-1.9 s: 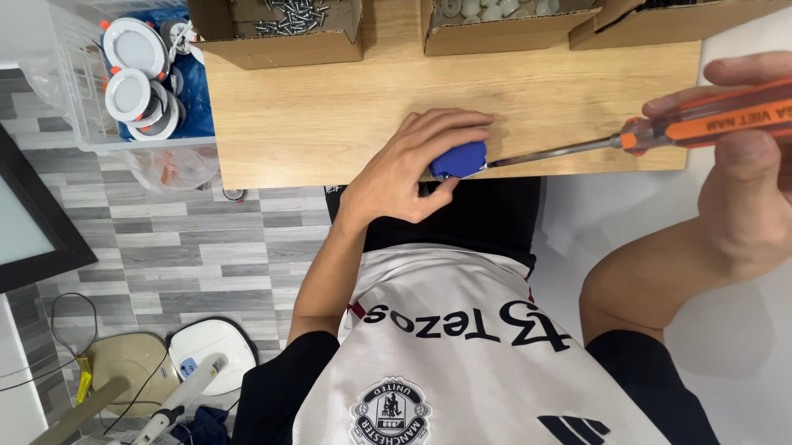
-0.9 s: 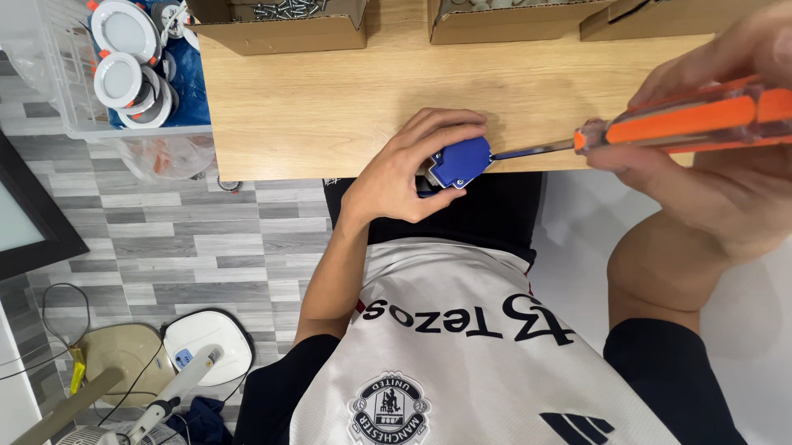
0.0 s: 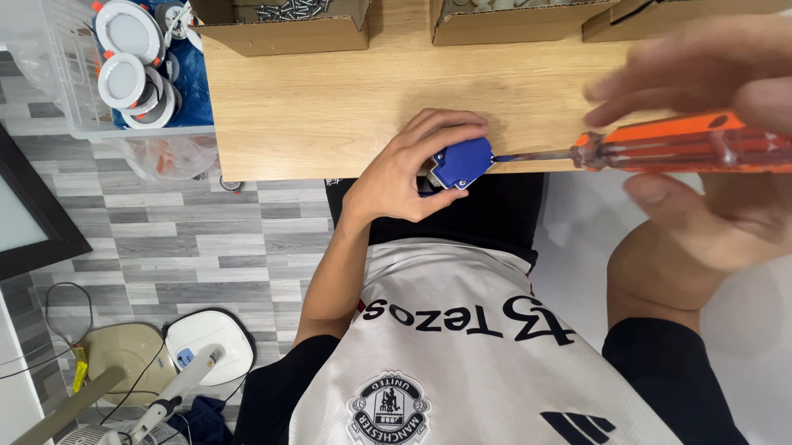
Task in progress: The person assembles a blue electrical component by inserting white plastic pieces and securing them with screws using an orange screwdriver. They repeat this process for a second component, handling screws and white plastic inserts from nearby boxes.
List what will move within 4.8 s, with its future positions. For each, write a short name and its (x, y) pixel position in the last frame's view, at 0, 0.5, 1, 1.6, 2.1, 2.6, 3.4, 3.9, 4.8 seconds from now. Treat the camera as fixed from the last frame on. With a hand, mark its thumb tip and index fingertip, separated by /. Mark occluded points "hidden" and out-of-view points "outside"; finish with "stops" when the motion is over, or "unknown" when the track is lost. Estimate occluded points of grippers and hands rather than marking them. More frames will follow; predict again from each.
orange screwdriver: (643, 147) (641, 152) (642, 164) (629, 172) (617, 182) (617, 182) (611, 175) (617, 160) (604, 169)
right hand: (628, 184)/(680, 96) (578, 181)/(644, 116) (544, 181)/(668, 186) (597, 212)/(604, 143) (586, 181)/(585, 146) (668, 149)/(576, 167) (581, 223)/(649, 159) (570, 180)/(653, 106) (624, 177)/(586, 157)

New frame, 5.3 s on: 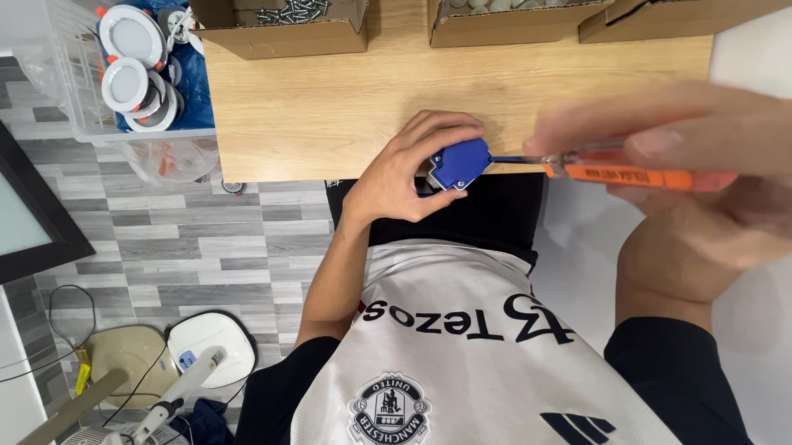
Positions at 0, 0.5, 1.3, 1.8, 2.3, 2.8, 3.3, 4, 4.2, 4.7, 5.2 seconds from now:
orange screwdriver: (609, 168) (600, 150) (580, 155) (574, 148) (594, 114) (631, 133) (564, 96) (541, 96) (540, 97) (543, 102) (544, 104)
assembled blue and white socket: (460, 164) (461, 166) (462, 166) (465, 167) (463, 169) (461, 172) (462, 171) (463, 160) (462, 159) (458, 148) (447, 137)
left hand: (471, 192)/(479, 133) (475, 193)/(481, 134) (479, 193)/(482, 134) (480, 194)/(484, 136) (473, 194)/(482, 137) (472, 194)/(483, 141) (474, 198)/(482, 135) (483, 191)/(479, 125) (483, 189)/(475, 126) (462, 170)/(458, 106) (450, 154)/(442, 94)
right hand: (634, 164)/(603, 148) (561, 181)/(622, 107) (526, 158)/(613, 113) (562, 153)/(603, 108) (542, 126)/(612, 102) (592, 162)/(564, 161) (543, 117)/(567, 91) (510, 106)/(529, 75) (511, 104)/(528, 77) (516, 106)/(532, 82) (516, 104)/(536, 80)

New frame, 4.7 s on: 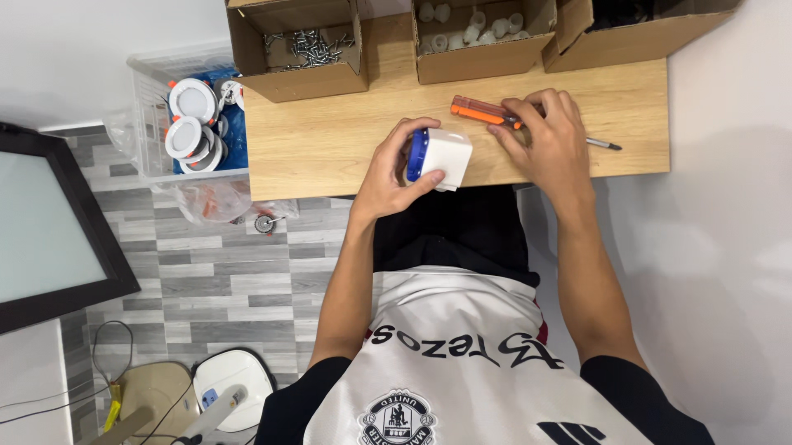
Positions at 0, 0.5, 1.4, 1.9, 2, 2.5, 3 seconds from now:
assembled blue and white socket: (439, 157) (433, 153) (434, 145) (427, 147) (425, 148) (420, 155) (282, 157)
left hand: (444, 175)/(437, 123) (436, 166)/(427, 119) (437, 171)/(423, 107) (436, 168)/(418, 116) (437, 172)/(420, 119) (431, 180)/(416, 122) (308, 177)/(262, 140)
right hand: (494, 127)/(505, 106) (492, 124)/(505, 103) (441, 172)/(448, 115) (444, 177)/(444, 107) (450, 165)/(444, 106) (440, 175)/(435, 133) (434, 178)/(430, 114)

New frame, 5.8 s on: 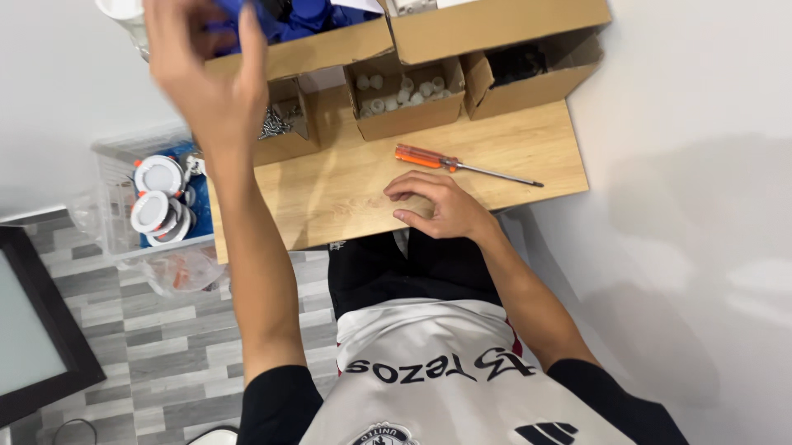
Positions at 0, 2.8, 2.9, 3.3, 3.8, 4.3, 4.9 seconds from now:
black rubber gasket: hidden hidden hidden (419, 246) (403, 252) (403, 218) (400, 196)
left hand: (241, 11)/(224, 16) (366, 268)/(358, 270) (358, 273)/(352, 277) (371, 277)/(366, 273) (386, 256)/(388, 251) (389, 218)/(394, 217) (387, 199)/(392, 199)

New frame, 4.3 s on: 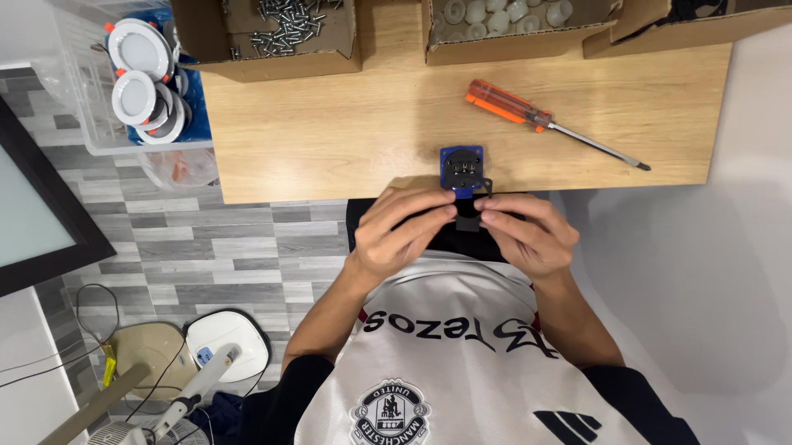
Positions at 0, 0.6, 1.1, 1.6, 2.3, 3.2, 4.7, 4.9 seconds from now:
black rubber gasket: (468, 205) (465, 168) (465, 166) (464, 167) (463, 171) (466, 176) (463, 180) (466, 184)
left hand: (453, 209)/(460, 210) (449, 173)/(457, 176) (449, 174)/(457, 177) (452, 176)/(458, 179) (450, 178)/(454, 183) (463, 205)/(457, 192) (458, 196)/(453, 156) (447, 183)/(452, 164)
right hand: (478, 210)/(481, 212) (481, 174)/(479, 179) (482, 173)/(478, 177) (479, 171)/(475, 173) (480, 174)/(474, 179) (491, 182)/(478, 183) (478, 166)/(483, 156) (479, 173)/(485, 163)

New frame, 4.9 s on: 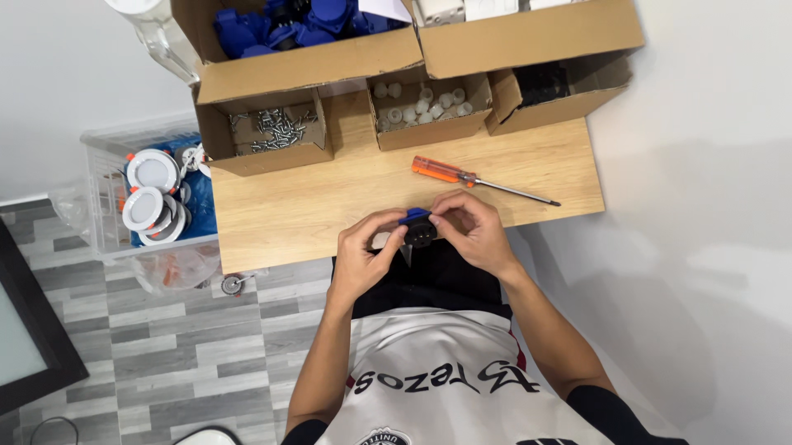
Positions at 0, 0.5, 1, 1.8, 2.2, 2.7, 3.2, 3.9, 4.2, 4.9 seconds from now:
blue socket with flip lid: (418, 226) (419, 233) (429, 243) (404, 244) (373, 237) (358, 222) (349, 229) (357, 218) (377, 218) (410, 207)
black rubber gasket: (420, 229) (420, 237) (430, 246) (407, 246) (374, 235) (361, 221) (353, 229) (359, 219) (387, 218) hidden
left hand: (403, 228)/(405, 214) (406, 237)/(405, 226) (432, 268)/(421, 235) (408, 269)/(390, 219) (369, 261)/(362, 216) (353, 246)/(342, 209) (365, 259)/(335, 202) (374, 240)/(342, 198) (394, 240)/(360, 202) (416, 225)/(407, 200)
right hand: (429, 220)/(431, 212) (437, 245)/(435, 219) (442, 247)/(442, 227) (426, 251)/(422, 228) (453, 120)/(447, 94) unknown

